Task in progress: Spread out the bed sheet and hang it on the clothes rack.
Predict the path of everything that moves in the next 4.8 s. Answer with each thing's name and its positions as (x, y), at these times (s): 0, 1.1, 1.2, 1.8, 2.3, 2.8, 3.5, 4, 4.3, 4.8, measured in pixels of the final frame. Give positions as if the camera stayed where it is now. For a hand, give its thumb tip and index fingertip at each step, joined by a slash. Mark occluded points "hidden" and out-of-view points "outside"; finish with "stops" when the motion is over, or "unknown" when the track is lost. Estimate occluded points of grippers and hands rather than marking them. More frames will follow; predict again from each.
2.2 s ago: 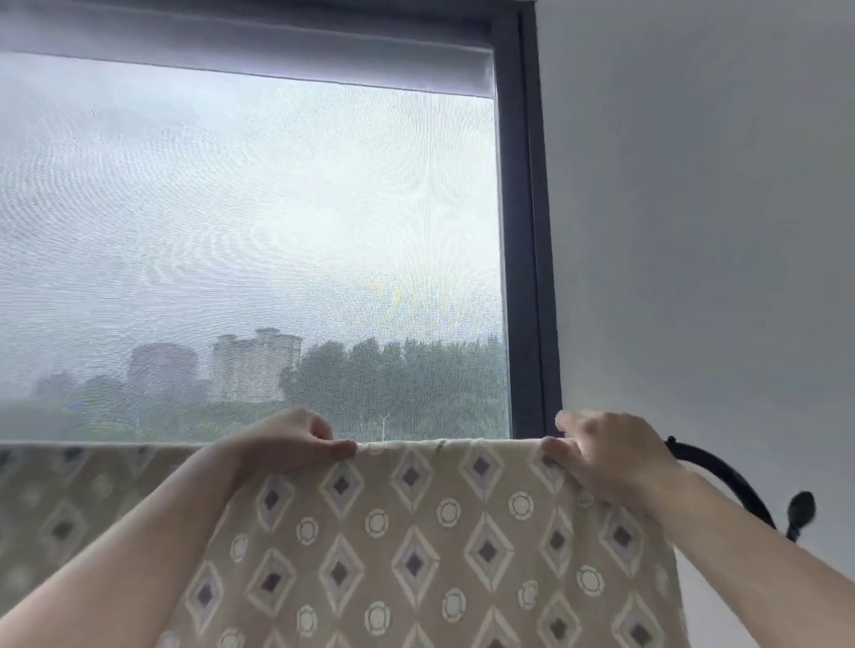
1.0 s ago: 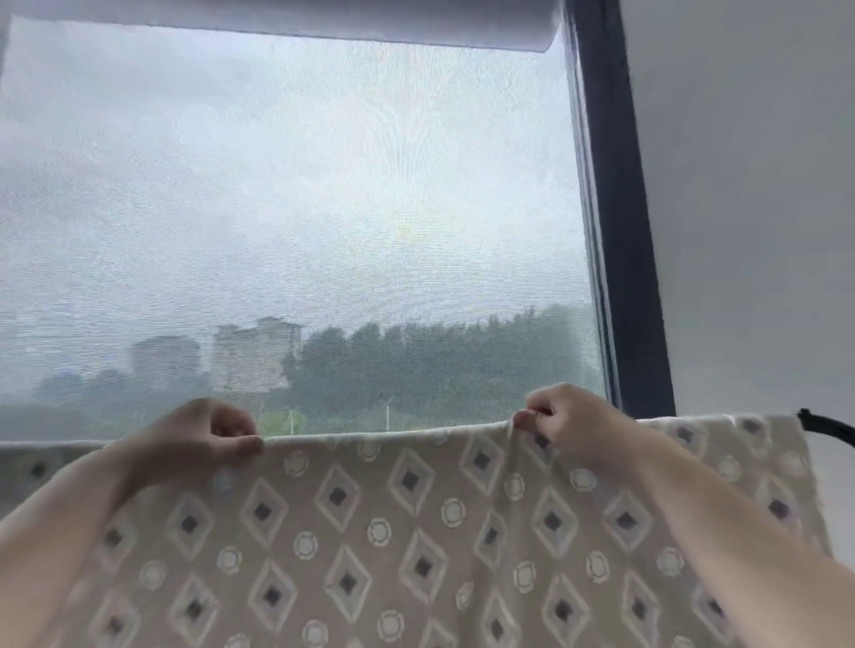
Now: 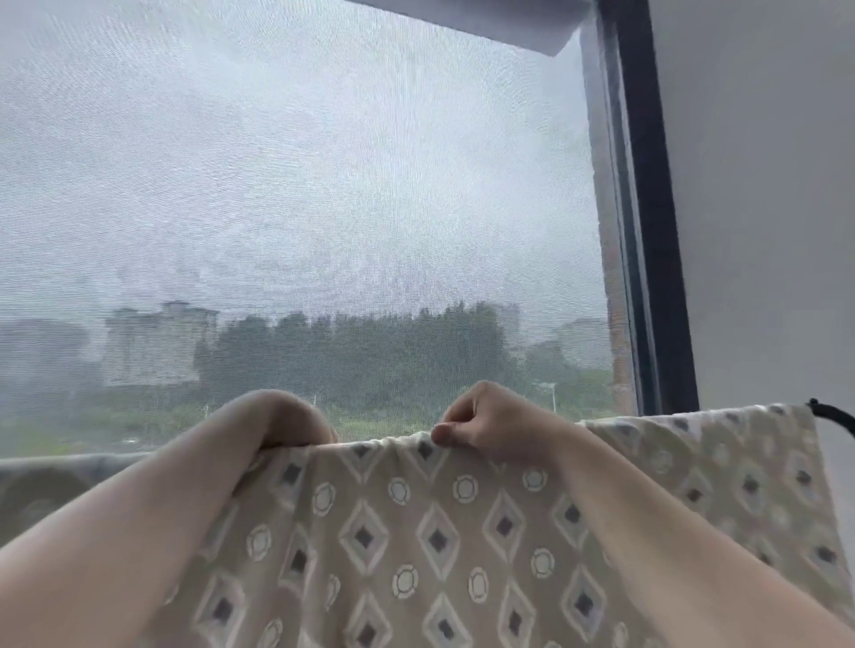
beige diamond-patterned bed sheet: (421, 548) (363, 599) (378, 602) (377, 641) outside outside outside outside outside outside
left hand: (325, 484)/(325, 499) (267, 448)/(249, 479) (265, 462)/(254, 493) (51, 452)/(16, 502) outside outside outside outside outside outside
right hand: (427, 429)/(440, 453) (299, 463)/(331, 462) (288, 464)/(329, 466) (322, 450)/(399, 478) (152, 460)/(219, 447) outside outside outside outside outside

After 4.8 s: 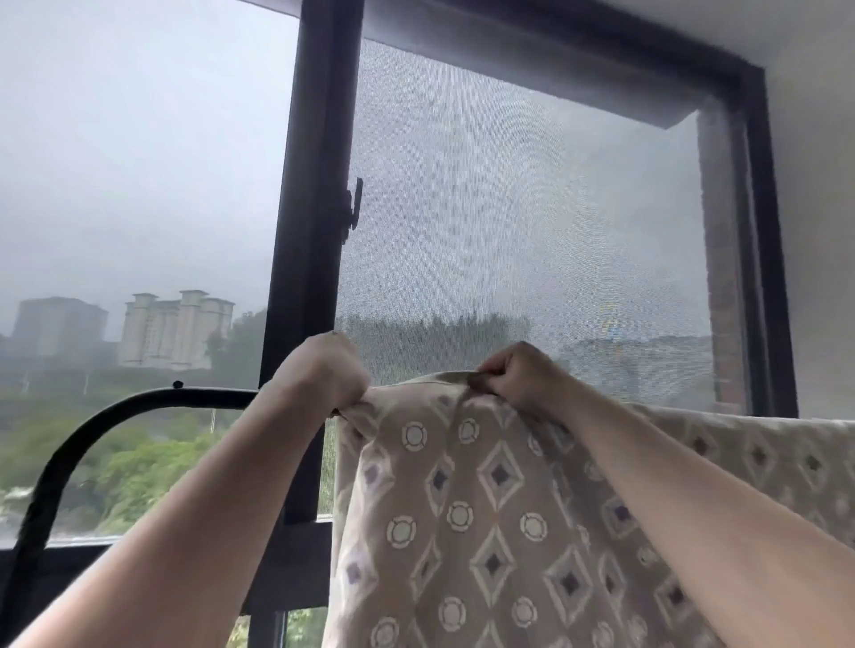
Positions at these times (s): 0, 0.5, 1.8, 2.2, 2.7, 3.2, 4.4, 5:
beige diamond-patterned bed sheet: (568, 528) (553, 527) (539, 532) (546, 527) (532, 537) (516, 534) (499, 546) (498, 537)
left hand: (356, 374)/(344, 389) (370, 397)/(357, 415) (343, 385)/(345, 402) (400, 397)/(380, 385) (351, 423)/(336, 421) (323, 391)/(306, 398) (306, 416)/(281, 409) (318, 414)/(285, 407)
right hand: (464, 380)/(463, 386) (461, 402)/(495, 425) (477, 404)/(483, 431) (459, 398)/(467, 420) (468, 401)/(489, 415) (452, 416)/(491, 427) (421, 419)/(462, 427) (412, 432)/(444, 427)

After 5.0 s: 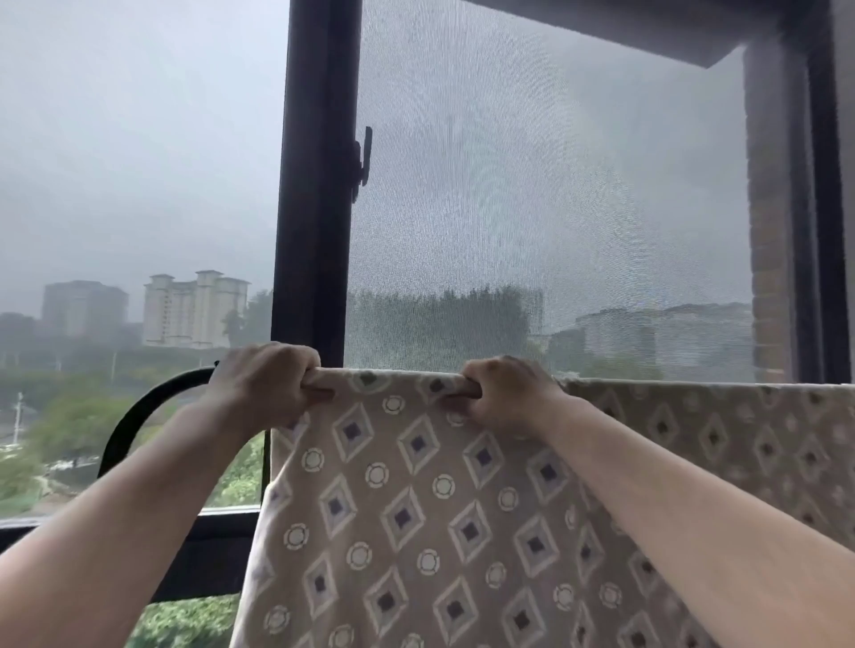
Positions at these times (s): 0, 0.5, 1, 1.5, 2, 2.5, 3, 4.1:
beige diamond-patterned bed sheet: (534, 514) (553, 524) (604, 507) (692, 519) (750, 498) (767, 478) (838, 492) (848, 488)
left hand: (335, 385)/(299, 378) (464, 386)/(438, 381) (464, 396)/(418, 393) (545, 396)/(507, 402) (742, 389)/(725, 387) (699, 403)/(695, 395) (827, 397)/(809, 403) (794, 391)/(822, 403)
right hand: (437, 403)/(471, 397) (485, 396)/(520, 387) (666, 381)/(687, 400) (749, 391)/(765, 403) (785, 395)/(771, 393) (844, 399)/outside outside outside

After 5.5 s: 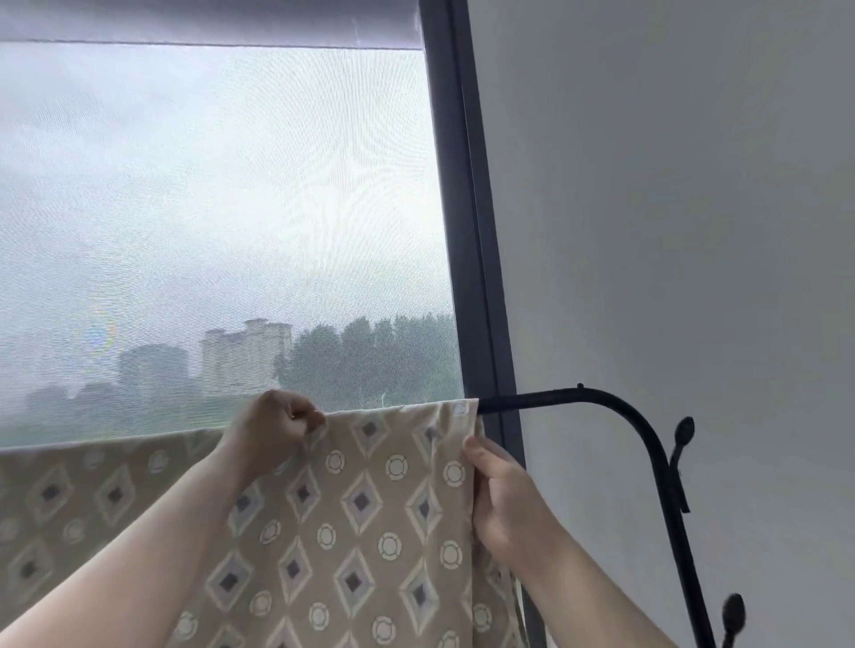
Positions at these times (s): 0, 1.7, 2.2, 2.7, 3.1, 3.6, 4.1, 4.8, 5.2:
beige diamond-patterned bed sheet: (281, 541) (267, 549) (296, 550) (295, 548) (289, 551) (285, 566) outside outside outside
left hand: (316, 425)/(325, 428) (363, 421)/(332, 431) (378, 438)/(354, 420) (374, 441)/(346, 425) (396, 424)/(341, 433) (392, 424)/(349, 427) (303, 459)/(290, 408) outside outside
right hand: (464, 442)/(439, 435) (439, 378)/(457, 394) (501, 408)/(482, 423) (469, 414)/(499, 413) (468, 413)/(499, 413) (477, 404)/(510, 408) (466, 422)/(493, 394) outside outside

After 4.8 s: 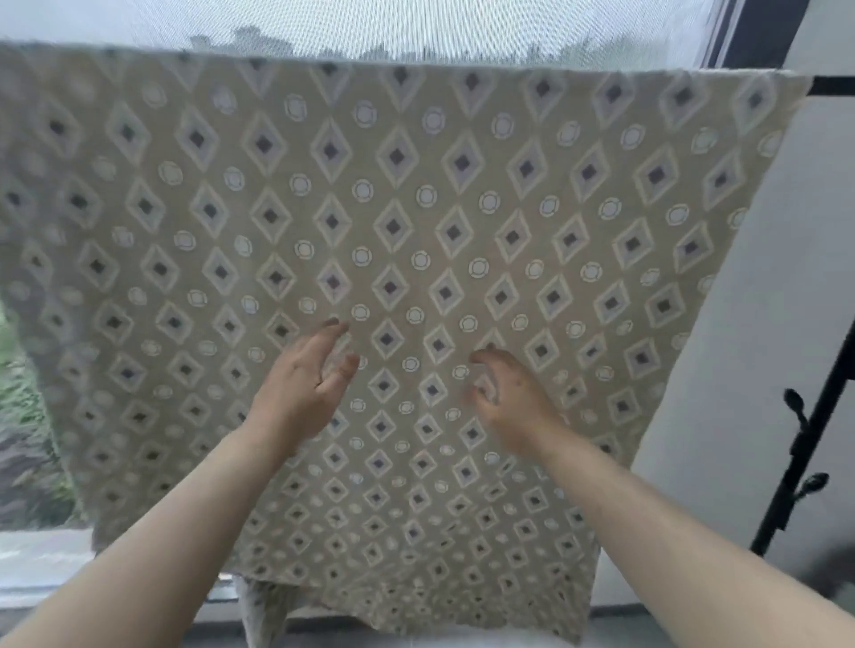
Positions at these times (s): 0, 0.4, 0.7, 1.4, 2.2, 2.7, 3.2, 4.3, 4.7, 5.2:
beige diamond-patterned bed sheet: (387, 327) (387, 327) (387, 327) (401, 369) (432, 354) (439, 377) (447, 381) (432, 396) (427, 394) (410, 389)
left hand: (355, 350)/(346, 320) (356, 499)/(360, 483) (344, 578)/(345, 567) (316, 564)/(322, 559) (373, 549)/(372, 543) (385, 571)/(405, 560) (449, 593)/(455, 596) (456, 591)/(447, 566) (420, 563)/(424, 561) (382, 571)/(384, 564)
right hand: (467, 380)/(466, 352) (451, 516)/(449, 504) (435, 588)/(433, 576) (448, 576)/(446, 578) (534, 563)/(526, 555) (545, 597)/(541, 578) (552, 616)/(555, 591) (550, 589)/(547, 566) (581, 575)/(579, 580) (475, 569)/(472, 571)

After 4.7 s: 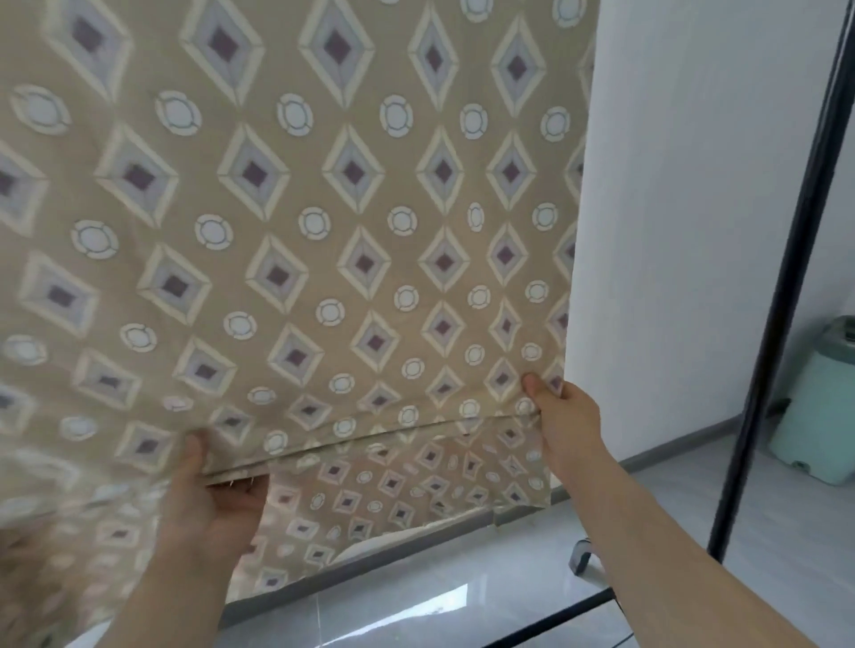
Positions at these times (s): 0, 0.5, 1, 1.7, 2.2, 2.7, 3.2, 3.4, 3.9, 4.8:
beige diamond-patterned bed sheet: (281, 261) (209, 267) (199, 283) (216, 289) (222, 294) (242, 314) (239, 316) (222, 318) (223, 337) (236, 354)
left hand: (211, 417)/(225, 416) (134, 462)/(145, 451) (48, 466)/(62, 451) (94, 496)/(98, 489) (145, 503)/(143, 500) (176, 498)/(176, 498) (138, 512)/(140, 504) (132, 520)/(130, 509) (159, 534)/(164, 527) (181, 530)/(176, 521)
right hand: (525, 377)/(525, 392) (340, 412)/(336, 419) (376, 399)/(372, 399) (402, 416)/(400, 416) (426, 423)/(423, 424) (381, 452)/(371, 459) (288, 463)/(285, 462) (290, 468)/(289, 463) (313, 481)/(310, 478) (318, 486)/(321, 484)

